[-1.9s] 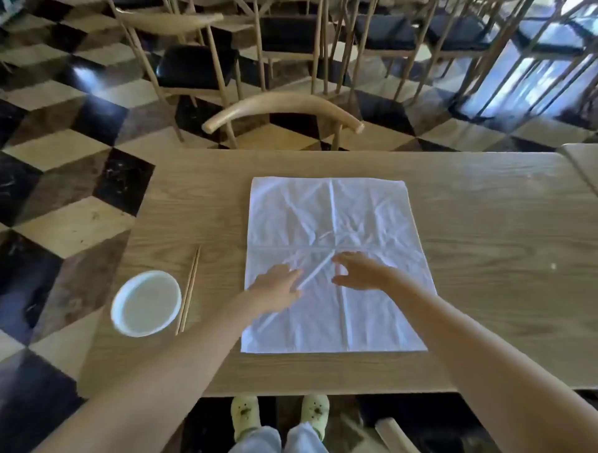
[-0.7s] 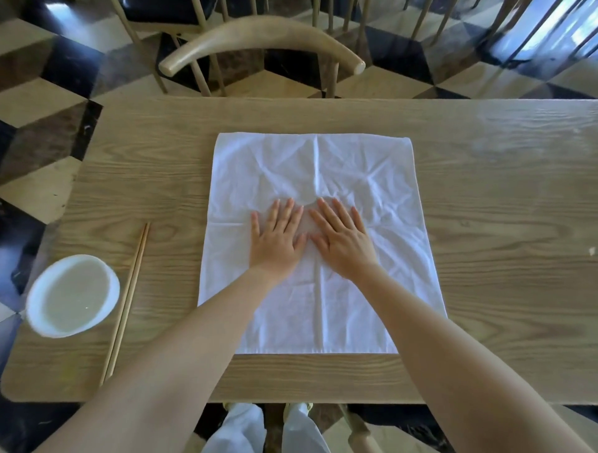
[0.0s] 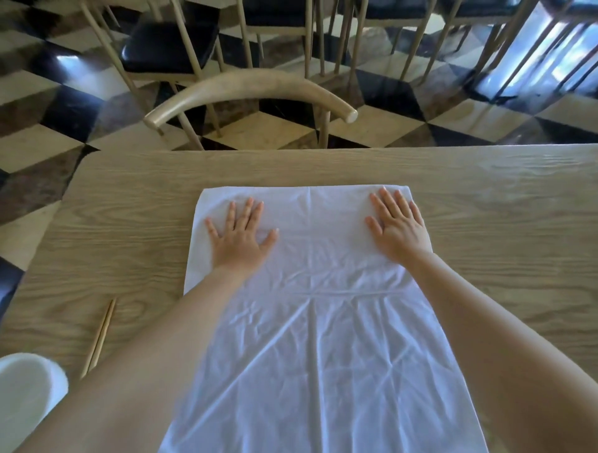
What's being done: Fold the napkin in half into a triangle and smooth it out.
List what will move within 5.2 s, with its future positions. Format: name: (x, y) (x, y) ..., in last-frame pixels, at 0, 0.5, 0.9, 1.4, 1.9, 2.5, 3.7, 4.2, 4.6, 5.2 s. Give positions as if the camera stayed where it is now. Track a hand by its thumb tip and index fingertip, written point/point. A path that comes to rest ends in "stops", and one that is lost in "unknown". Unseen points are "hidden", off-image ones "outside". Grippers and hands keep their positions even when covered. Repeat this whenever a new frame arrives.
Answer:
white cloth napkin: (313, 308) (313, 308) (313, 308) (314, 310) (326, 340) (338, 347) (353, 356) (371, 371) (355, 369) (295, 305)
left hand: (272, 229)/(258, 201) (293, 218)/(283, 194) (238, 201)/(228, 182) (233, 225)/(234, 225) (342, 345)/(345, 336) (450, 436)/(462, 433) outside (285, 378)/(277, 347) (214, 420)/(189, 439) (159, 264)/(148, 269)
right hand: (370, 217)/(376, 192) (326, 222)/(328, 198) (349, 206)/(356, 181) (322, 246)/(325, 220) (358, 304)/(357, 320) (464, 418)/(468, 420) (477, 438)/(485, 431) (352, 335)/(339, 316) (301, 313)/(296, 310) (268, 238)/(270, 238)

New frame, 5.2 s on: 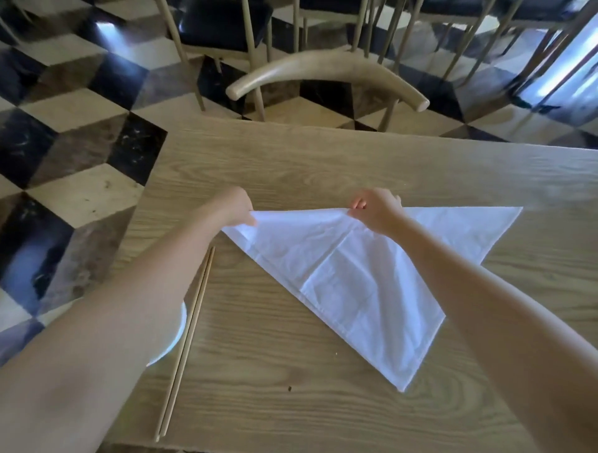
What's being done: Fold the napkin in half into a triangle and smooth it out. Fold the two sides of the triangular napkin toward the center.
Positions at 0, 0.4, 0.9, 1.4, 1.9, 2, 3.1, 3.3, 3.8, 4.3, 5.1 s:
white cloth napkin: (374, 271) (346, 236) (349, 232) (349, 232) (349, 232) (349, 232) (350, 234) (345, 232) (338, 235) stops
left hand: (252, 221)/(245, 223) (245, 160)/(250, 147) (353, 266)/(337, 241) (362, 230)/(358, 213) (338, 191)/(329, 167) (324, 187)/(313, 162) (353, 176)/(353, 178) (353, 176)/(351, 178) (352, 174)/(352, 177) (352, 175)/(352, 168) (351, 200)/(353, 184)
right hand: (351, 208)/(351, 209) (345, 167)/(339, 169) (365, 224)/(368, 199) (369, 226)/(367, 204) (434, 214)/(435, 193) (435, 214)/(437, 192) (472, 209)/(469, 208) (402, 241)/(400, 243) (351, 316)/(351, 306) (343, 320)/(346, 319) (337, 321)/(337, 319)

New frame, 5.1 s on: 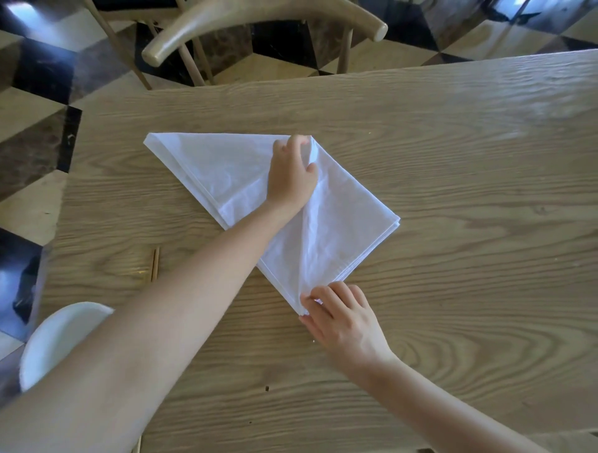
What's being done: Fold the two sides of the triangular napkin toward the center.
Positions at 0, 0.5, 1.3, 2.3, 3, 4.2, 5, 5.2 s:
white cloth napkin: (290, 213) (278, 199) (278, 199) (278, 199) (278, 199) (299, 220) stops
left hand: (306, 165)/(306, 145) (340, 264)/(317, 239) (337, 276)/(310, 244) (337, 275)/(313, 244) (253, 159)/(261, 128) (247, 275)/(266, 257) (271, 293)/(283, 281) (274, 295)/(285, 283)
right hand: (308, 307)/(309, 304) (331, 226)/(328, 203) (308, 159)/(305, 132) (306, 173)/(309, 145) (307, 170)/(310, 147) (314, 151)/(313, 138) (310, 157)/(314, 139) (309, 157)/(315, 140)

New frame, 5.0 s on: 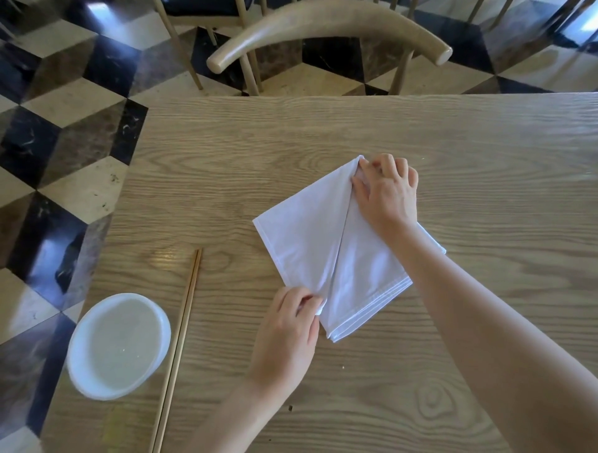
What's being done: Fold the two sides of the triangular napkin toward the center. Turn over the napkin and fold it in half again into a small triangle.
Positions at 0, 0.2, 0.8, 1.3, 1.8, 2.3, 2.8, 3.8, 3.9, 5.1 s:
left hand: (307, 310)/(319, 299) (309, 313)/(322, 302) (326, 326)/(329, 317) (354, 292)/(339, 259) (357, 295)/(326, 259) (357, 294)/(322, 259) (357, 309)/(337, 271) (370, 328)/(336, 282) (370, 328)/(336, 282) (323, 191)/(322, 181)
right hand: (359, 176)/(365, 158) (359, 176)/(366, 160) (368, 171)/(366, 159) (385, 156)/(376, 153) (337, 184)/(336, 158) (353, 187)/(353, 158) (360, 189)/(361, 158) (294, 250)/(269, 229) (293, 228)/(271, 207) (391, 205)/(395, 207)

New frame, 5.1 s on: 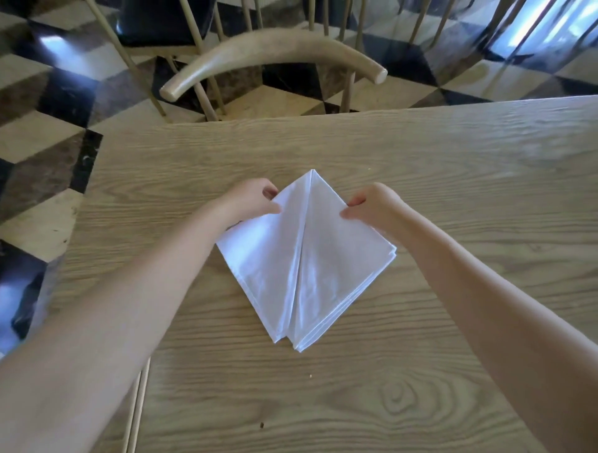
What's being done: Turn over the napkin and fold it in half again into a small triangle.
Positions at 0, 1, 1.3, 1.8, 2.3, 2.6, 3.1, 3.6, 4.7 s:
white cloth napkin: (305, 254) (314, 164) (313, 262) (312, 266) (306, 267) (304, 267) (306, 268) stops
left hand: (280, 207)/(279, 197) (256, 191)/(261, 185) (260, 293)/(265, 293) (253, 241)/(243, 228) (239, 242)/(240, 243) (234, 248)/(235, 247) (258, 220)/(252, 210) (295, 243)/(291, 221) (269, 291)/(271, 265)
right hand: (343, 214)/(348, 215) (374, 170)/(373, 168) (369, 292)/(362, 283) (377, 227)/(376, 221) (359, 218)/(352, 215) (355, 214)/(349, 212) (339, 203)/(334, 198) (299, 237)/(293, 211) (348, 361)/(334, 334)

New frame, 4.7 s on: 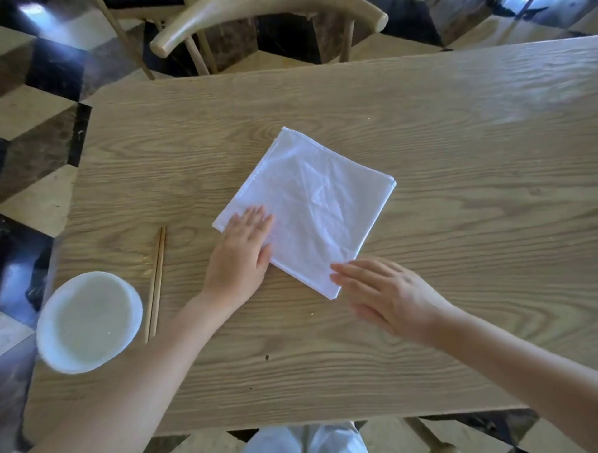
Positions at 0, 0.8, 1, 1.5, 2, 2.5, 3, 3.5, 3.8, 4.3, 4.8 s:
white cloth napkin: (308, 207) (303, 208) (304, 207) (297, 170) stops
left hand: (269, 239)/(271, 216) (252, 242)/(258, 238) (246, 235)/(249, 233) (230, 198)/(231, 205) (231, 200)/(230, 204) (313, 177)/(314, 147) (309, 176)/(303, 146) (307, 176)/(300, 147) (306, 182)/(290, 150) (286, 202)/(259, 176) (249, 234)/(226, 210)
right hand: (346, 296)/(333, 275) (366, 225)/(364, 220) (378, 204)/(375, 200) (374, 169)/(372, 174) (369, 175)/(368, 170) (371, 165)/(371, 158) (344, 189)/(343, 163) (316, 158)/(312, 138) (293, 150)/(281, 131) stops

